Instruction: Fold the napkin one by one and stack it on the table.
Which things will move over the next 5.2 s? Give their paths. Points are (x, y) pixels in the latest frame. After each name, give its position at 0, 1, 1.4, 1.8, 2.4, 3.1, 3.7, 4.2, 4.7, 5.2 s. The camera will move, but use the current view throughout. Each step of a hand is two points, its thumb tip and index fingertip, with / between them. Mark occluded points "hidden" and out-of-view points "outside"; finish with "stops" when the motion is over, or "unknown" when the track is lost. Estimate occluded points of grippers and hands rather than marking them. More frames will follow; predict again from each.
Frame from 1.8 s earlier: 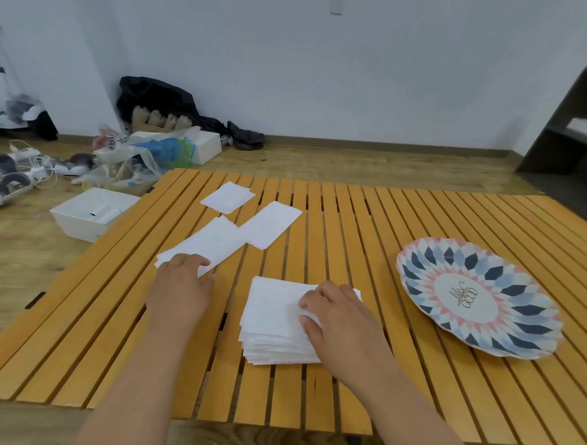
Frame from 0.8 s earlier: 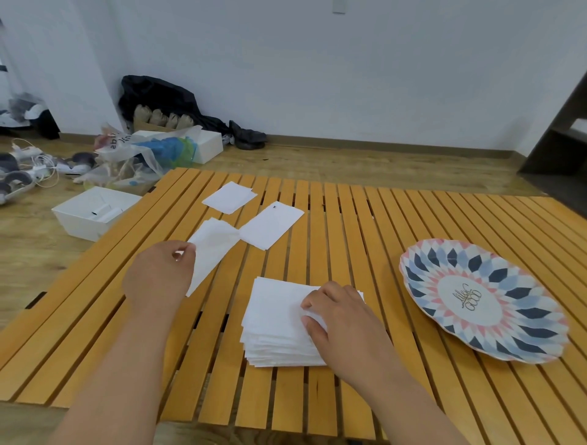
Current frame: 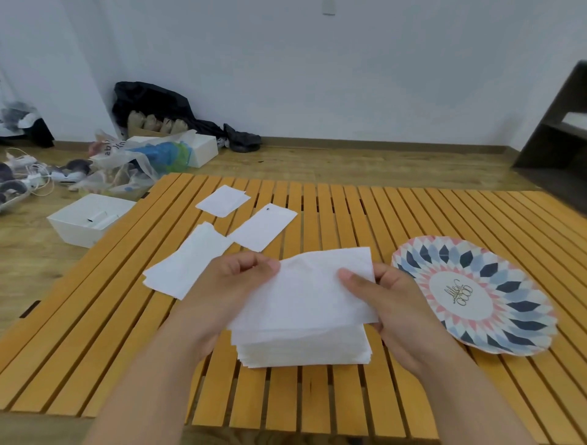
white folded napkin: (307, 290) (300, 314) (284, 316) (284, 316) (284, 316) hidden hidden hidden hidden hidden
white folded napkin: (263, 227) (263, 227) (263, 227) (268, 224) (268, 219) (304, 282) (305, 304) (285, 309) stops
white folded napkin: (188, 261) (188, 261) (188, 261) (188, 261) (188, 261) (188, 261) (188, 261) (188, 261) (200, 259) (239, 250)
left hand: (278, 262)/(287, 276) (258, 280)/(255, 265) (253, 272)/(249, 262) (259, 247)/(252, 235) (245, 217)/(243, 221) (253, 259)/(261, 270) (258, 271)/(249, 254) (210, 277)/(204, 262) (174, 271)/(172, 271) (203, 235)/(218, 239)
right hand: (343, 271)/(331, 267) (337, 281)/(354, 276) (290, 314)/(291, 296) (290, 315)/(293, 281) (291, 315)/(294, 282) (332, 285)/(326, 280) (340, 290)/(346, 269) (308, 300)/(307, 284) (295, 302)/(289, 287) (313, 260)/(319, 235)

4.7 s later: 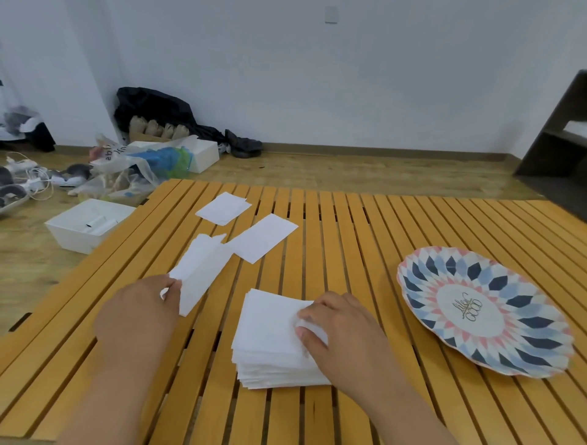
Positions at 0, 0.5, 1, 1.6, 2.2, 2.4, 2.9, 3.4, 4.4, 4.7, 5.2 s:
white folded napkin: (199, 272) (241, 269) (303, 313) (289, 331) (289, 331) (289, 331) hidden hidden hidden hidden hidden
white folded napkin: hidden hidden (190, 271) (190, 271) (199, 271) (229, 276) (294, 322) (299, 331) (288, 329) (288, 329) hidden
white folded napkin: (262, 238) (262, 238) (262, 238) (262, 238) (262, 238) (262, 238) (262, 238) (262, 238) (270, 239) (255, 233) (296, 304)
left hand: (171, 282)/(169, 282) (202, 248)/(218, 252) (268, 279)/(268, 274) (206, 288)/(204, 274) (200, 291)/(198, 299) (212, 259)/(207, 273) (259, 271)/(256, 290) (266, 288)/(268, 292) (247, 252)/(244, 252) (237, 236)/(233, 239) (252, 274)/(257, 263)
right hand: (298, 318)/(291, 301) (319, 275)/(324, 247) (346, 280)/(339, 287) (336, 302)/(352, 276) (302, 320)/(296, 315) (311, 304)/(306, 295) (342, 289)/(333, 289) (336, 296)/(339, 290) (312, 311)/(307, 299) (312, 312)/(307, 299) (352, 270)/(347, 266)

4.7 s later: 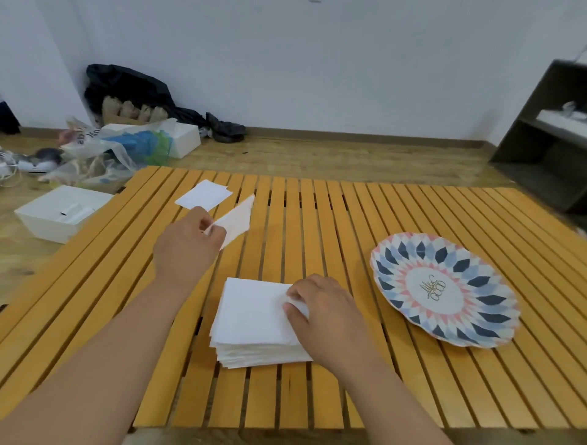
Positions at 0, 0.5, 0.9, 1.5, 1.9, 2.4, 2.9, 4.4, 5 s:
white folded napkin: (233, 223) (268, 293) (277, 303) (262, 316) (262, 316) (262, 316) (262, 316) hidden hidden
small white folded napkin: (204, 195) (204, 195) (204, 195) (204, 195) (204, 195) (204, 196) (223, 228) (281, 298) (277, 302)
left hand: (215, 226)/(212, 228) (227, 263)/(232, 253) (230, 275)/(230, 286) (213, 266)/(199, 244) (201, 231)/(198, 213) (207, 220)/(204, 214) (208, 240)/(211, 226) (266, 300)/(249, 268) (246, 296)/(213, 278)
right hand: (287, 297)/(283, 285) (323, 258)/(319, 254) (321, 289)/(335, 258) (295, 315)/(287, 303) (295, 312)/(287, 299) (295, 309)/(289, 297) (293, 311)/(287, 296) (325, 286)/(319, 293) (308, 288)/(344, 275)

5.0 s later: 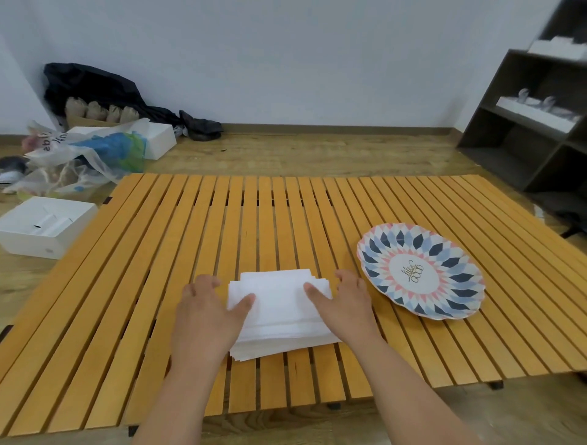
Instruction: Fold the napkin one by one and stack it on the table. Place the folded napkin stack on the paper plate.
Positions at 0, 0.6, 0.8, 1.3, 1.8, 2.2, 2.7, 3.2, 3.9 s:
stack of white folded napkins: (284, 321) (281, 322) (280, 323) (284, 316) (277, 317) (278, 308) (381, 259) (441, 255) (346, 277)
small white folded napkin: (279, 296) (278, 305) (277, 306) (279, 297) (273, 300) (274, 289) (374, 243) (432, 244) (338, 267)
patterned paper plate: (417, 272) (417, 272) (417, 272) (417, 272) (417, 272) (417, 272) (417, 272) (417, 272) (336, 289)
left hand: (250, 294)/(217, 280) (263, 311)/(245, 318) (262, 311)/(244, 311) (263, 304)/(248, 300) (256, 302)/(240, 303) (258, 301)/(250, 302) (353, 245)/(341, 250) (421, 243)/(390, 243) (323, 266)/(289, 259)
right hand: (306, 282)/(335, 267) (303, 309)/(316, 311) (305, 307)/(318, 304) (304, 303)/(316, 305) (299, 299)/(305, 298) (305, 289)/(312, 283) (404, 254)/(407, 251) (454, 257)/(458, 257) (367, 268)/(378, 255)

